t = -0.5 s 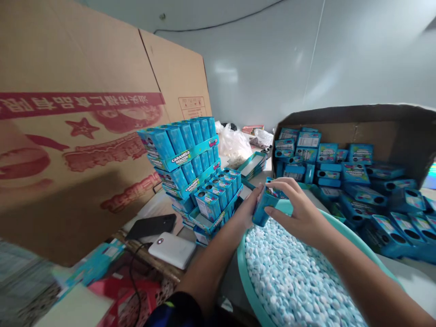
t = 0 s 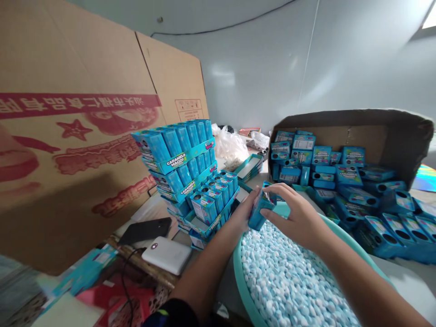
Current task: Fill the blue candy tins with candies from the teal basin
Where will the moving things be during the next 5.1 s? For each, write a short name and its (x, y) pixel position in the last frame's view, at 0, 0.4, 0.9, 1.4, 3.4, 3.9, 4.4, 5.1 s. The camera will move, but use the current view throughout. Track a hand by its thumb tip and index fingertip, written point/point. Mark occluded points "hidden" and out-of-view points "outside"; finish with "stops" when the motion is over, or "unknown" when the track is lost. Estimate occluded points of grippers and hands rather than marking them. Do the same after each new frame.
blue candy tin: (262, 210) (262, 207) (261, 209) (263, 209) (183, 207) (176, 210) (174, 217) (185, 207)
right hand: (262, 208)/(259, 192) (261, 206)/(259, 192) (261, 206)/(260, 192) (259, 208)/(259, 189) (188, 215)/(191, 214) (182, 225)/(179, 224) (175, 233)/(179, 237) (185, 219)/(178, 205)

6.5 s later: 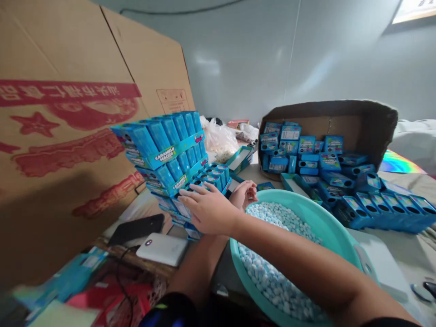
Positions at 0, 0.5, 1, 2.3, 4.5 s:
left hand: (254, 180)/(253, 187) (262, 183)/(260, 190) (260, 181)/(258, 189) (262, 185)/(256, 190) unknown
right hand: (188, 213)/(176, 203) (190, 212)/(181, 205) (188, 213)/(180, 206) (200, 181)/(201, 176) (219, 162)/(214, 173)

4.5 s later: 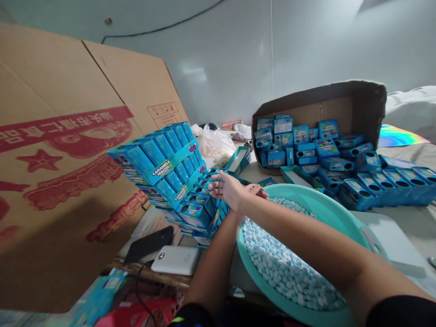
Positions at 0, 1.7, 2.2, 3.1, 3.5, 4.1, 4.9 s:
right hand: (216, 168)/(214, 179) (265, 188)/(263, 184) outside outside outside outside outside

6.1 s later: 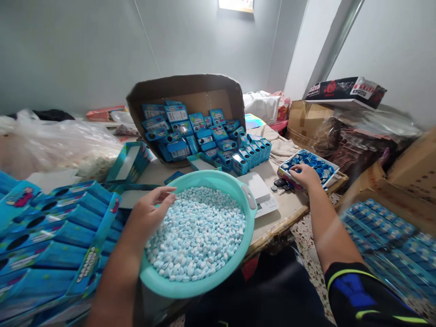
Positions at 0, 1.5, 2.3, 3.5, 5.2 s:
left hand: (178, 194)/(175, 191) (181, 198)/(181, 197) (181, 197)/(180, 197) (182, 199)/(181, 200) (186, 211)/(191, 200)

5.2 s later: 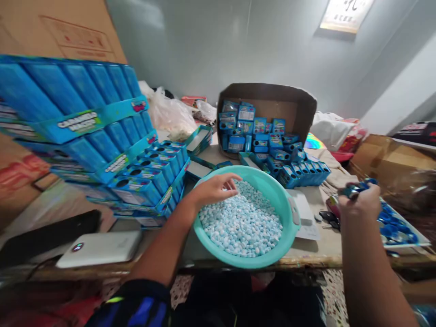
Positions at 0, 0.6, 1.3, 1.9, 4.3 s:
left hand: (238, 190)/(241, 183) (240, 191)/(242, 180) (228, 177)/(232, 169) (227, 178)/(232, 171) (230, 177)/(230, 177)

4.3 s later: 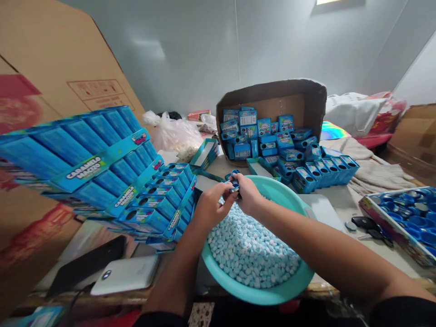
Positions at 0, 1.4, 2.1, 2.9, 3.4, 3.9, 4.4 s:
handful of blue tin lids: hidden (236, 186) (236, 185) (236, 186) (232, 195) hidden hidden
blue tin lid: (231, 190) hidden (138, 220) (138, 220) (219, 185) (135, 195) hidden
left hand: (234, 192)/(234, 193) (130, 221)/(136, 221) (133, 229)/(144, 218) (138, 222)/(148, 208) (218, 184)/(220, 182) (139, 201)/(136, 202) (146, 205)/(146, 211)

